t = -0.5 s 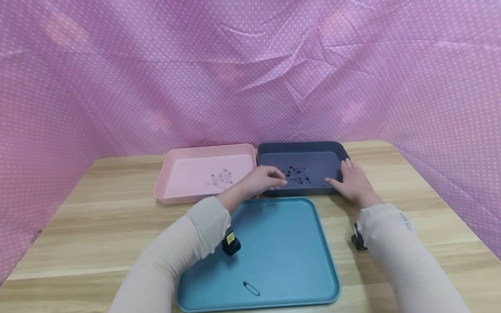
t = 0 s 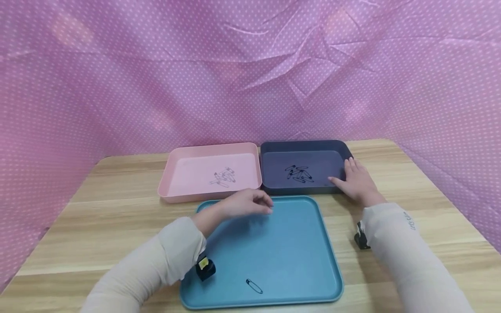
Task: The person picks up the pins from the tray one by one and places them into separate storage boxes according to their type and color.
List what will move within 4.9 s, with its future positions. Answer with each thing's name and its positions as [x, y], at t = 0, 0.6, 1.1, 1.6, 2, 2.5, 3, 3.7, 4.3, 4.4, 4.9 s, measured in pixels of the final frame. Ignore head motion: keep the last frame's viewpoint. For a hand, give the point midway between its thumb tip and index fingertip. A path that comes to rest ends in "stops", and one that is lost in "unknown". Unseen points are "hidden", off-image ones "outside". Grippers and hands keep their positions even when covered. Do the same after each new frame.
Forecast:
black safety pin: [254, 286] [254, 286] [254, 286] [254, 286] [257, 283] [256, 271] [281, 208] [297, 177] [303, 176] stops
left hand: [269, 208] [260, 245] [254, 267] [250, 279] [249, 278] [248, 264] [272, 204] [289, 174] [297, 171] stops

